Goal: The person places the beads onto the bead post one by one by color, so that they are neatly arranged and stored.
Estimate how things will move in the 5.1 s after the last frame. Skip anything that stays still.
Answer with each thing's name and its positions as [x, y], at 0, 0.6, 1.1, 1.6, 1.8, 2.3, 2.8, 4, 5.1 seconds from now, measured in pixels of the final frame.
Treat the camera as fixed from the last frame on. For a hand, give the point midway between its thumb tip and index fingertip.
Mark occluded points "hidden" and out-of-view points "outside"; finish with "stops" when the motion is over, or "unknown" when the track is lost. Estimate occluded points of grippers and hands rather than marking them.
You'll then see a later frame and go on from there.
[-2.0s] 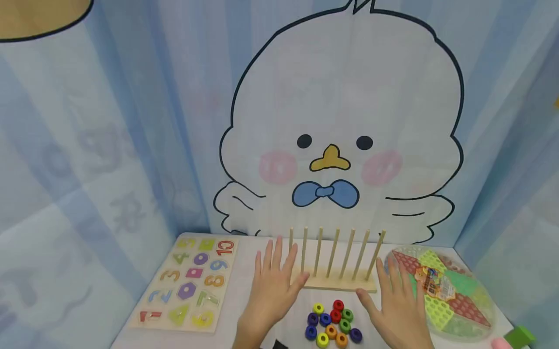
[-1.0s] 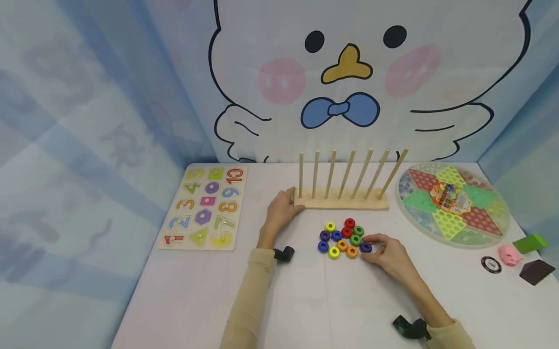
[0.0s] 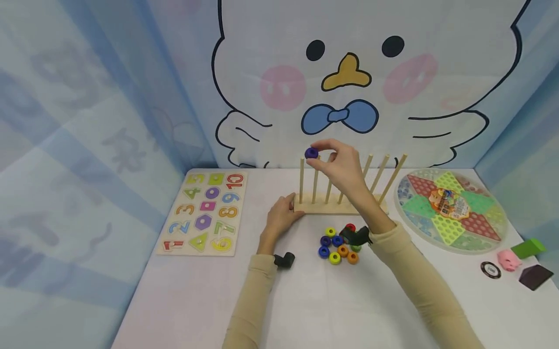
purple bead: [312, 153] [302, 166] [301, 202] stops
purple bead: [325, 241] [325, 241] [325, 241] [325, 240] [324, 239] [317, 200] [305, 153] [301, 197] [301, 197]
green bead: hidden hidden hidden hidden hidden hidden hidden [359, 235] [331, 147]
right hand: [312, 156] [303, 161] [322, 214] [324, 240] [324, 239] [319, 202] [307, 155] [356, 232] [331, 150]

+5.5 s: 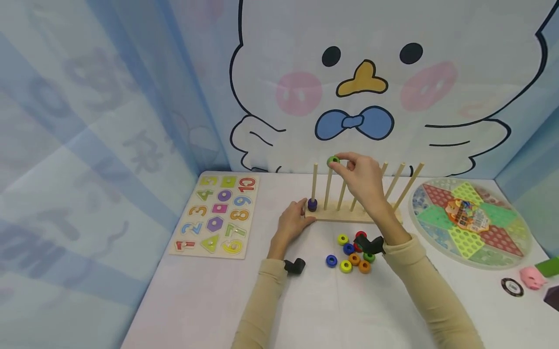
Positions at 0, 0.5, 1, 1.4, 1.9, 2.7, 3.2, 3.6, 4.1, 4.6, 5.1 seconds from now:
green bead: [334, 161] [325, 207] stops
green bead: [369, 257] [369, 257] [369, 255] [371, 254] [370, 234] [333, 158] [326, 203] stops
red bead: [361, 236] [361, 236] [361, 236] [361, 236] [361, 236] [361, 236] [361, 236] [361, 236] [361, 235] [359, 190] [355, 154]
right hand: [334, 160] [346, 187] [366, 246] [369, 249] [369, 232] [334, 157] [345, 172] [359, 218] [361, 232] [362, 190] [355, 153]

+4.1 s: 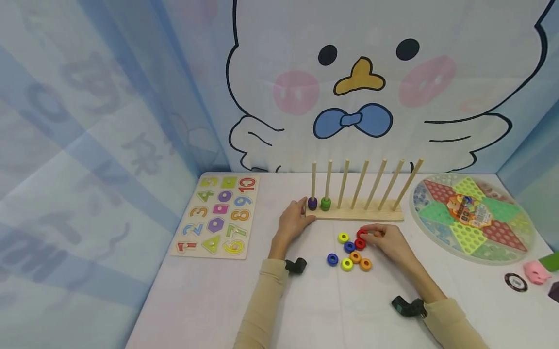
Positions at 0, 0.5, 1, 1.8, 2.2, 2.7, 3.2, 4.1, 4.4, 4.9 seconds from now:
red bead: [362, 234] [358, 189] [353, 153] [338, 206] stops
red bead: [360, 244] [360, 244] [360, 244] [360, 244] [360, 243] [357, 221] [353, 149] [339, 201] stops
right hand: [361, 230] [360, 188] [352, 152] [355, 203] [360, 241] [357, 220] [353, 153] [350, 172] [350, 217] [361, 259]

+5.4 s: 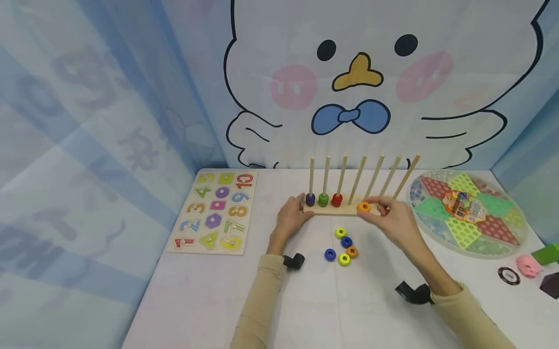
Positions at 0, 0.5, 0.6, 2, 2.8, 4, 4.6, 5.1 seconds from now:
orange bead: [363, 207] [367, 151] [366, 154] [350, 202] stops
orange bead: [352, 252] [352, 252] [352, 252] [358, 238] [365, 157] [351, 197] stops
blue bead: [347, 241] [347, 241] [347, 241] [347, 241] [347, 241] [346, 241] [359, 201] [390, 145]
right hand: [361, 208] [364, 154] [364, 155] [357, 235] [365, 157] [347, 242] [360, 202] [389, 150]

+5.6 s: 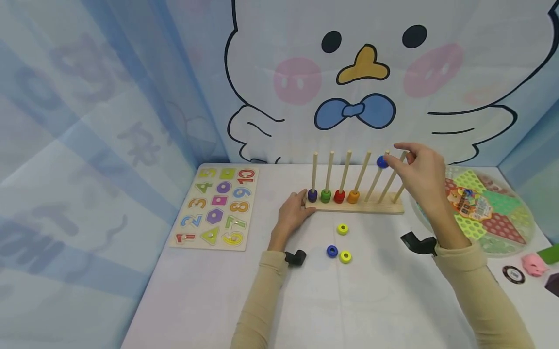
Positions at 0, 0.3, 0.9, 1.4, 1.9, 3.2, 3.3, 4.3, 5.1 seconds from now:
blue bead: [383, 161] [367, 199] stops
blue bead: [332, 251] [332, 251] [332, 251] [341, 228] [387, 144] [369, 194] stops
yellow bead: [342, 229] [342, 229] [342, 229] [342, 229] [342, 229] [343, 229] [343, 229] [413, 139] [382, 199]
right hand: [390, 151] [370, 184] [332, 249] [343, 228] [388, 148] [344, 228] [343, 229] [411, 144] [394, 180]

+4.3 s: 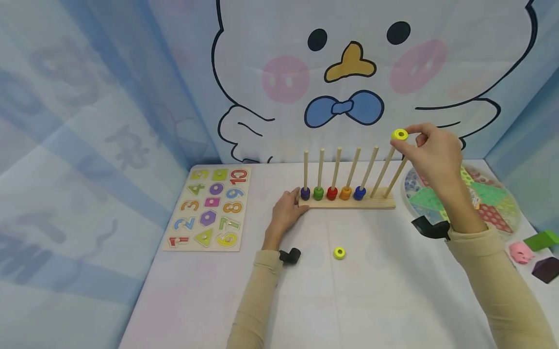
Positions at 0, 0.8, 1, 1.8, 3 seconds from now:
yellow bead: [400, 135] [372, 195] stops
yellow bead: [340, 253] [340, 253] [340, 253] [347, 228] [395, 146]
right hand: [398, 139] [383, 175] [357, 212] [348, 228] [395, 147]

